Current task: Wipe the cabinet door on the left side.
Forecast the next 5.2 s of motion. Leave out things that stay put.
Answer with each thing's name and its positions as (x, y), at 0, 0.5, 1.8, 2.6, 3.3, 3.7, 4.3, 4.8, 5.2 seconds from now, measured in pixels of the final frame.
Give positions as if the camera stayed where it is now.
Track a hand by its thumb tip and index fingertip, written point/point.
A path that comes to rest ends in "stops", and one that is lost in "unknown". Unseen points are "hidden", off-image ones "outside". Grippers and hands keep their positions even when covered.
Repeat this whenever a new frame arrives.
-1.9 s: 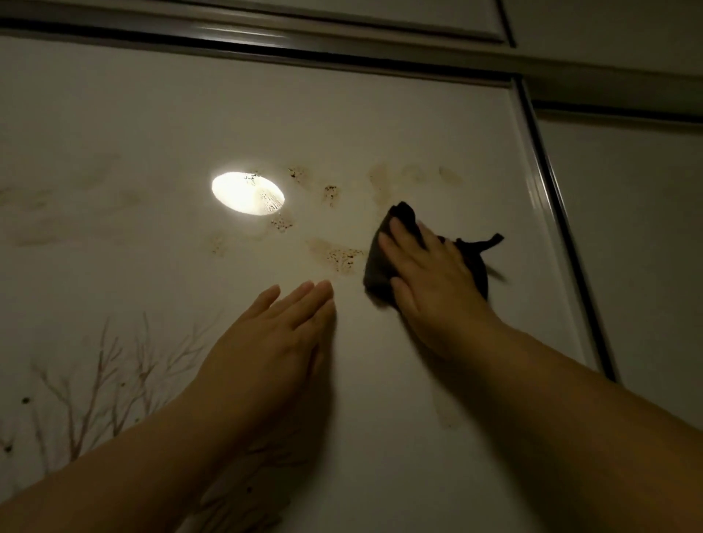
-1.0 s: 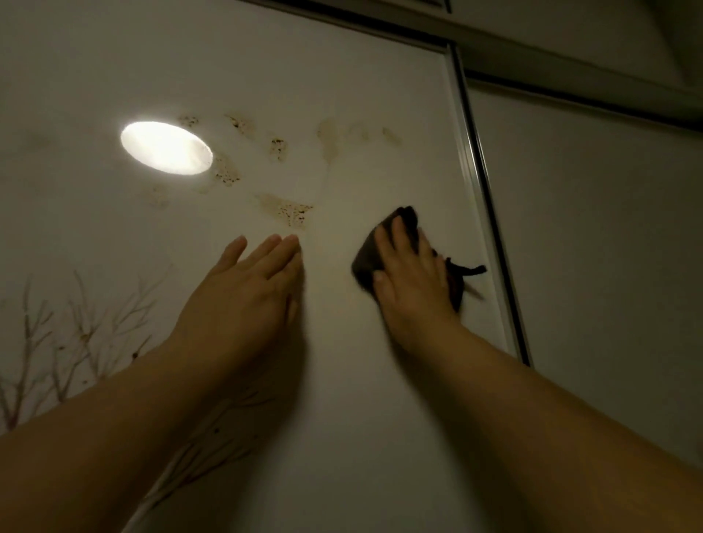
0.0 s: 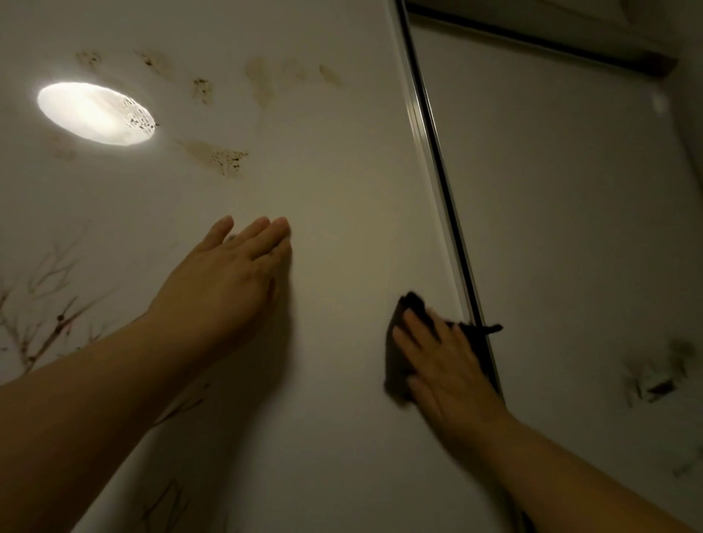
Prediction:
dark gray rag: (423, 349) (373, 288) (261, 168) (347, 110) (295, 105) (173, 104) (39, 89) (142, 106) (151, 174)
left hand: (275, 269)/(282, 239) (273, 269)/(281, 238) (100, 214)/(108, 184) (138, 218)/(150, 199) (134, 193)/(143, 197) (129, 197)/(143, 191) outside outside outside
right hand: (406, 373)/(396, 324) (351, 311)/(343, 260) (235, 186)/(219, 133) (320, 95)/(328, 62) (265, 103)/(263, 65) (132, 114)/(108, 58) outside (92, 100)/(99, 49) (117, 191)/(118, 136)

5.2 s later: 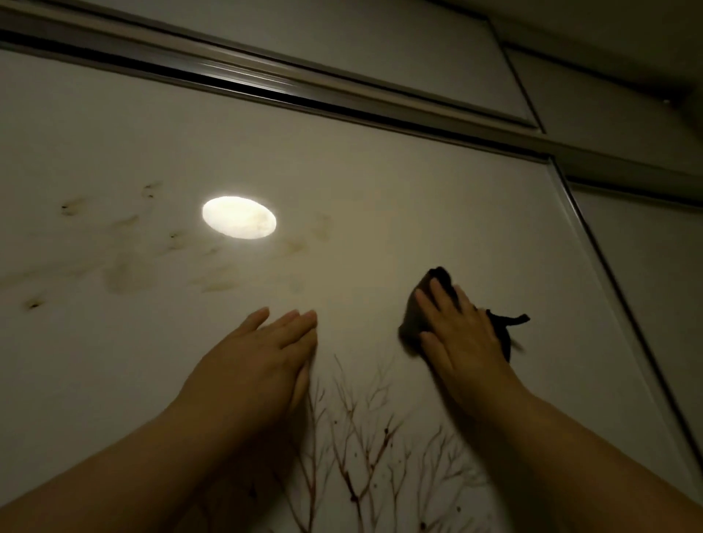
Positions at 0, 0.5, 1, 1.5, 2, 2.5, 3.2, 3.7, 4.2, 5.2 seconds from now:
dark gray rag: (448, 319) (440, 369) (371, 313) (306, 237) (312, 252) (197, 274) (81, 230) outside outside outside
left hand: (302, 362)/(305, 341) (302, 364)/(303, 339) (296, 366)/(296, 340) (175, 361)/(192, 335) (35, 348)/(83, 343) outside/(24, 343) outside outside outside outside
right hand: (423, 329)/(419, 286) (415, 396)/(399, 346) (340, 330)/(335, 280) (273, 236)/(277, 201) (282, 247)/(293, 214) (160, 296)/(170, 247) (40, 239)/(39, 194) outside outside outside

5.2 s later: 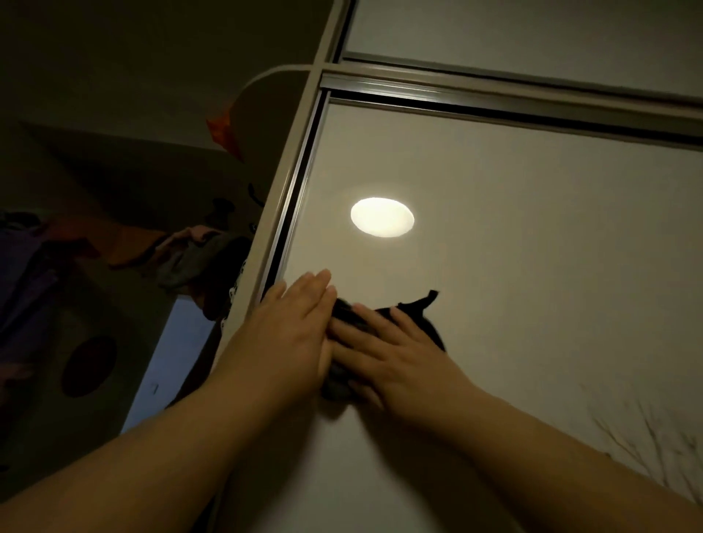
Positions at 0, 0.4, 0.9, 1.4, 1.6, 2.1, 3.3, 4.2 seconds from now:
dark gray rag: (376, 346) (381, 366) (484, 312) (613, 307) (584, 364) (629, 325) outside outside
left hand: (323, 331)/(323, 294) (343, 317)/(351, 259) (351, 326)/(354, 269) (444, 355)/(435, 309) (517, 376)/(498, 309) (570, 372)/(536, 305) (668, 390)/(637, 340) outside
right hand: (352, 380)/(329, 337) (342, 404)/(326, 352) (452, 331)/(441, 290) (579, 306)/(572, 267) (550, 386)/(528, 339) (593, 338)/(579, 292) outside outside

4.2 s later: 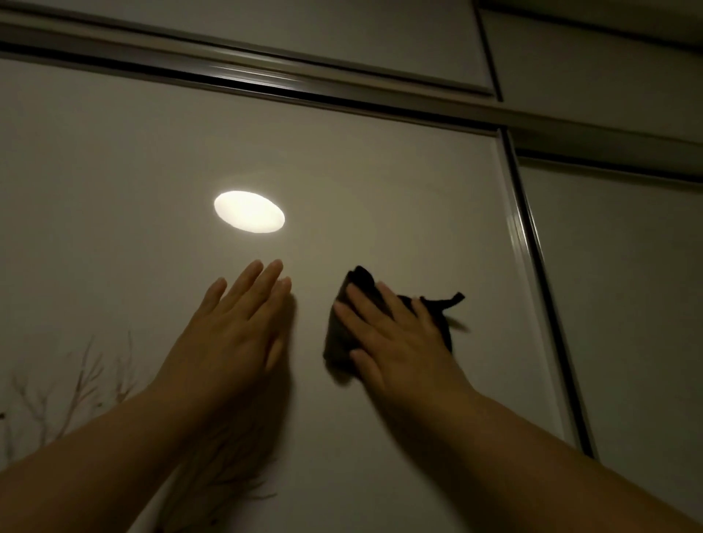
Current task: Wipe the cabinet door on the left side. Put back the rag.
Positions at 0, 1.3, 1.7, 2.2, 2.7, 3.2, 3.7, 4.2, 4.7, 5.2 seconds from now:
dark gray rag: (380, 324) (447, 418) (465, 356) (494, 412) outside (515, 333) (523, 380) (589, 291) (656, 481) (601, 384)
left hand: (281, 333)/(282, 285) (347, 395)/(348, 330) (359, 413)/(362, 345) (397, 456)/(407, 377) (356, 528)/(358, 431) (412, 484)/(412, 394) (488, 427)/(471, 361) (527, 407)/(518, 338) (597, 373)/(573, 316) (598, 370)/(578, 326)
right hand: (351, 349)/(336, 301) (420, 456)/(395, 395) (432, 376)/(424, 324) (464, 437)/(445, 379) outside (522, 359)/(495, 318) (534, 427)/(506, 368) (602, 305)/(567, 270) (657, 524)/(608, 478) (605, 418)/(579, 376)

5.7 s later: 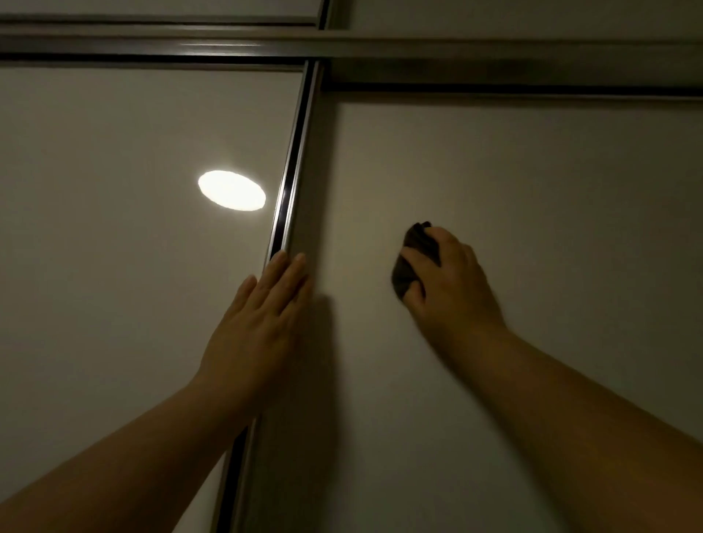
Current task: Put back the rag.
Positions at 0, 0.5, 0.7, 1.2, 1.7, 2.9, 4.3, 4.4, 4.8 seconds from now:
dark gray rag: (420, 262) (477, 248) (384, 276) (511, 251) (619, 305) outside (530, 356) (484, 347) (377, 409)
left hand: (294, 325)/(308, 277) (296, 326)/(309, 281) (302, 325)/(314, 282) (367, 327)/(371, 292) (418, 331)/(428, 281) (578, 332)/(563, 290) (450, 375)/(450, 326) (425, 377)/(426, 330) (344, 390)/(350, 342)
right hand: (413, 282)/(408, 253) (468, 260)/(474, 241) (383, 294)/(380, 267) (506, 264)/(504, 244) (618, 321)/(605, 291) outside (524, 383)/(522, 344) (474, 380)/(478, 337) (352, 435)/(346, 377)

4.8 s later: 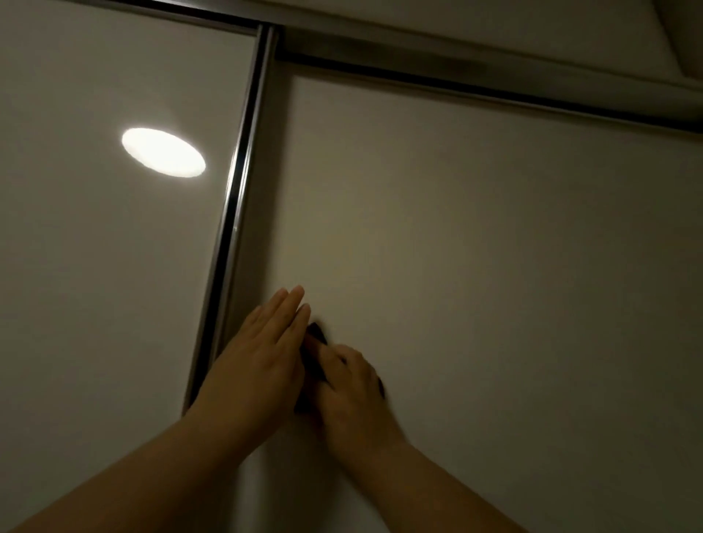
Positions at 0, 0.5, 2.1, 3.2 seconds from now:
dark gray rag: (324, 368) (441, 382) outside hidden
left hand: (295, 351)/(300, 311) (292, 369)/(304, 324) outside unknown
right hand: (300, 392)/(296, 341) (449, 403)/(420, 359) outside unknown

